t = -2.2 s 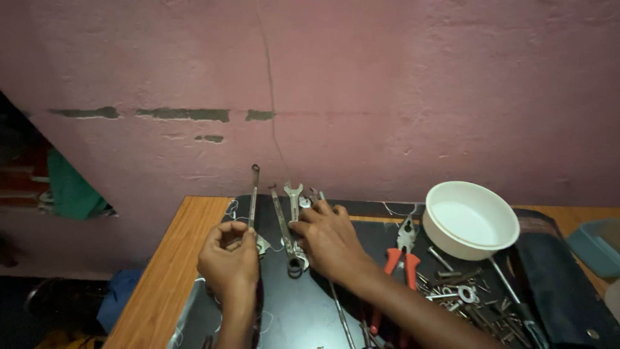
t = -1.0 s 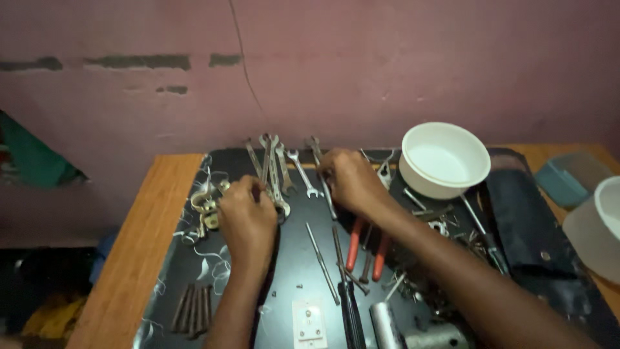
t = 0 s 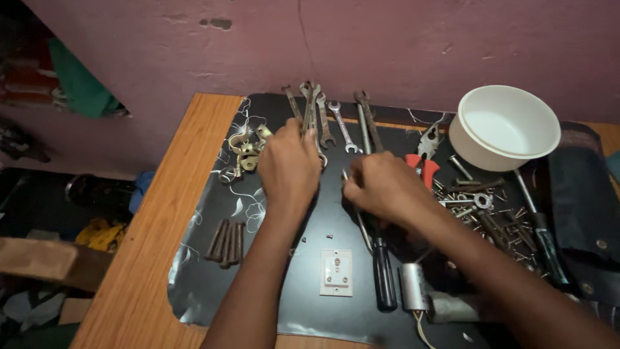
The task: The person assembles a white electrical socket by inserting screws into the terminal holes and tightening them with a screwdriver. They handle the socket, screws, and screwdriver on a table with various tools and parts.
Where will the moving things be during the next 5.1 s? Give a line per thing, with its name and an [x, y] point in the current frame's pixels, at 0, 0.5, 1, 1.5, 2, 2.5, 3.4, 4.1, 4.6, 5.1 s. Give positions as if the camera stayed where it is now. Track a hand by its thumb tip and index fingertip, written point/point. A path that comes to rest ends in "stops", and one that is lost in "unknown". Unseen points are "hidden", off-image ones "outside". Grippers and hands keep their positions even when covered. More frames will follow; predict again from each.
silver screwdriver shaft: [359, 215] [436, 179] [511, 210] [520, 233] [511, 247] [503, 249] [473, 271] [393, 257] [382, 268] [368, 290]
dark ring spanner: [307, 114] [315, 120] [318, 134] stops
left hand: [311, 131]/[301, 131] [314, 136]/[307, 121] [349, 195]/[346, 185] [408, 309]/[398, 264] [363, 327]/[338, 254] [357, 316]/[345, 267] [357, 308]/[336, 255] [354, 307]/[343, 267] [355, 309]/[344, 267] [348, 305]/[343, 264]
right hand: [347, 185]/[356, 188] [474, 141]/[461, 161] [595, 191]/[560, 187] [583, 231]/[573, 220] [561, 250]/[561, 231] [544, 255]/[550, 234] [508, 277]/[516, 250] [406, 263]/[418, 241] [392, 273]/[403, 249] [375, 298]/[385, 284]

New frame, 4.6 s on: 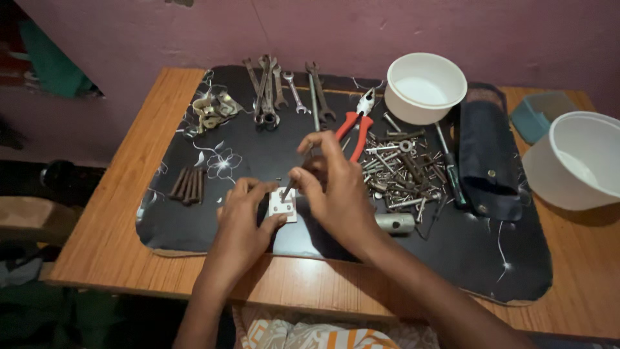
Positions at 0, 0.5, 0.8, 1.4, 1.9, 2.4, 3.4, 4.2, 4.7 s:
white electrical socket: [282, 205] [282, 206] [282, 206] [283, 206] [283, 207] [289, 200] [278, 196] [288, 194] [305, 187]
silver screwdriver shaft: [296, 174] [282, 186] [283, 186] [345, 171] [306, 186] [378, 141] [386, 159] stops
small black screwdriver: [433, 217] [433, 217] [433, 217] [433, 217] [433, 217] [432, 214] [430, 209] [447, 256] [440, 237]
left hand: [285, 218]/[276, 187] [278, 214]/[275, 184] [279, 218]/[273, 185] [287, 221]/[274, 189] [288, 222]/[273, 194] [293, 220]/[281, 185] [275, 205]/[271, 192] [289, 201]/[288, 191] [306, 195]/[302, 183]
right hand: [296, 169]/[302, 149] [278, 181]/[284, 169] [274, 182]/[289, 173] [350, 151]/[341, 162] [304, 195]/[311, 197] [375, 154]/[378, 131] [433, 199]/[434, 190] [475, 237]/[470, 229] [451, 234]/[463, 228]

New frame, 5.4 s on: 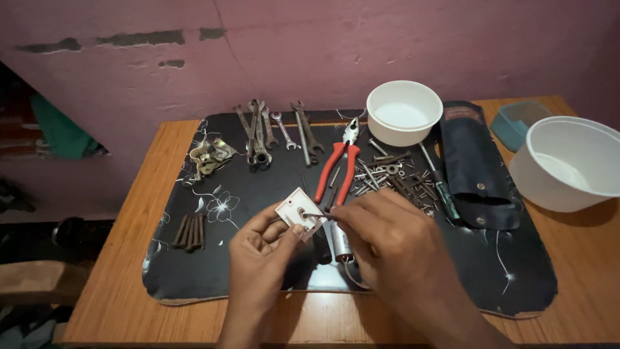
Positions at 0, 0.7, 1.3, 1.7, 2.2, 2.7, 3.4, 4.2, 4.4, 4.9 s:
small black screwdriver: [327, 215] [319, 218] [314, 220] [315, 221] [315, 220] [314, 217] stops
right hand: [349, 232]/[337, 211] [353, 244]/[328, 219] [338, 246]/[323, 220] [336, 231]/[341, 230] [328, 228]/[339, 229] [320, 229]/[325, 219] [330, 228]/[315, 213] [325, 225]/[320, 216] [318, 225]/[334, 220] [333, 223]/[335, 222]

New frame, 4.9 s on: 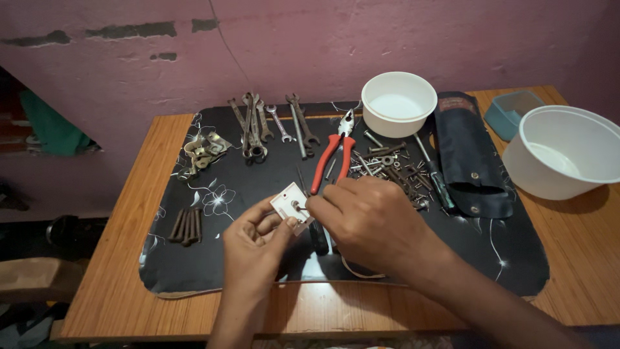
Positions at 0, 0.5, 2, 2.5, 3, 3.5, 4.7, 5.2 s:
white electrical socket: [293, 207] [291, 207] [272, 203] [271, 203] [271, 203] [271, 203] [272, 190] [272, 198]
small black screwdriver: [304, 208] [305, 209] [290, 214] [284, 205] [279, 205] [277, 204] [303, 198] [287, 201]
left hand: [291, 221]/[286, 199] [292, 220]/[287, 199] [266, 215]/[261, 194] [271, 215]/[265, 195] [271, 215]/[265, 193] [273, 215]/[265, 194] [277, 210]/[264, 182] [275, 213]/[264, 191]
right hand: [328, 213]/[330, 212] [320, 211]/[333, 215] [291, 220]/[296, 216] [288, 213]/[301, 218] [300, 216]/[303, 217] [302, 223]/[295, 211] [295, 200]/[293, 195] [298, 204]/[301, 223]

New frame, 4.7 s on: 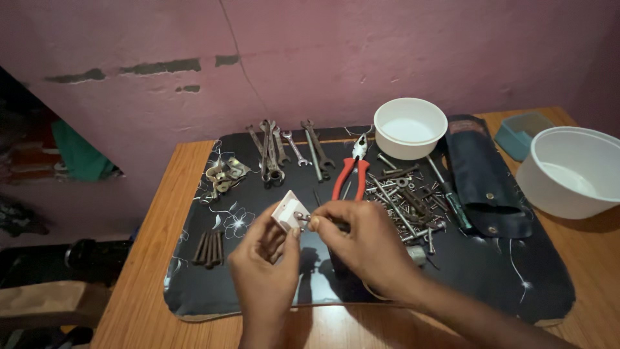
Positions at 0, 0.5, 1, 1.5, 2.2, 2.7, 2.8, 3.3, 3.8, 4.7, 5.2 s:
white electrical socket: [291, 212] [290, 220] [291, 219] [287, 213] [280, 210] [277, 205] [278, 205] [276, 203] [278, 199] [283, 186] [283, 187]
small black screwdriver: [322, 220] [305, 223] [308, 223] [325, 237] [289, 207] [287, 205] [287, 205] [288, 206] [295, 204] [300, 191] [304, 195]
left hand: [296, 232]/[283, 204] [293, 234]/[283, 213] [295, 235]/[283, 211] [293, 233]/[277, 206] [281, 220]/[272, 205] [284, 217]/[274, 200] [284, 217]/[273, 201] [284, 218]/[272, 198] [283, 217]/[271, 191] [290, 204]/[277, 177] [290, 205]/[276, 177]
right hand: [314, 222]/[312, 218] [316, 226]/[319, 244] [320, 231]/[321, 232] [317, 227]/[315, 239] [299, 216]/[298, 205] [299, 213]/[308, 213] [302, 211]/[312, 214] [304, 213]/[314, 214] [298, 206]/[301, 226] [306, 209]/[316, 202] [311, 204]/[310, 203]

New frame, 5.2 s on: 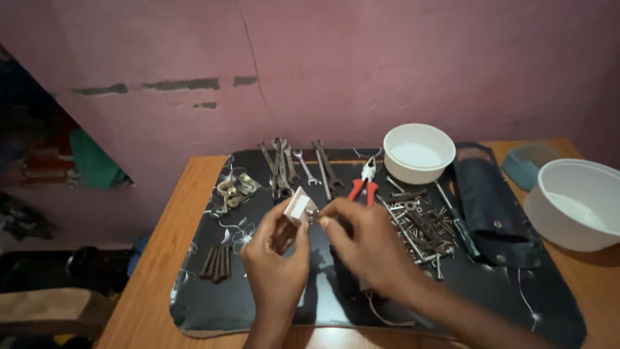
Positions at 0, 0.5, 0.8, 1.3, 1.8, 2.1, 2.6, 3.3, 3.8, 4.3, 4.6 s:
white electrical socket: [299, 207] [303, 209] [302, 212] [300, 218] [301, 217] [299, 218] [299, 221] [303, 225] [297, 230] [313, 218] [346, 236]
small black screwdriver: [320, 216] [322, 219] [322, 221] [330, 216] [313, 216] [311, 218] [315, 222] [313, 223] [365, 238] hidden hidden
left hand: [306, 226]/[293, 197] [307, 229]/[297, 198] [304, 230]/[292, 206] [298, 228]/[290, 211] [299, 230]/[293, 213] [298, 232]/[293, 211] [299, 237]/[292, 211] [297, 235]/[296, 218] [292, 236]/[292, 224] [318, 238]/[311, 214] [335, 256]/[342, 232]
right hand: [326, 226]/[325, 225] [328, 218]/[325, 234] [332, 222]/[321, 241] [341, 227]/[328, 193] [330, 225]/[324, 213] [333, 229]/[326, 221] [322, 236]/[343, 236] [320, 231]/[349, 231] [361, 230]/[371, 230] [362, 210]/[330, 216] [331, 223]/[314, 224]

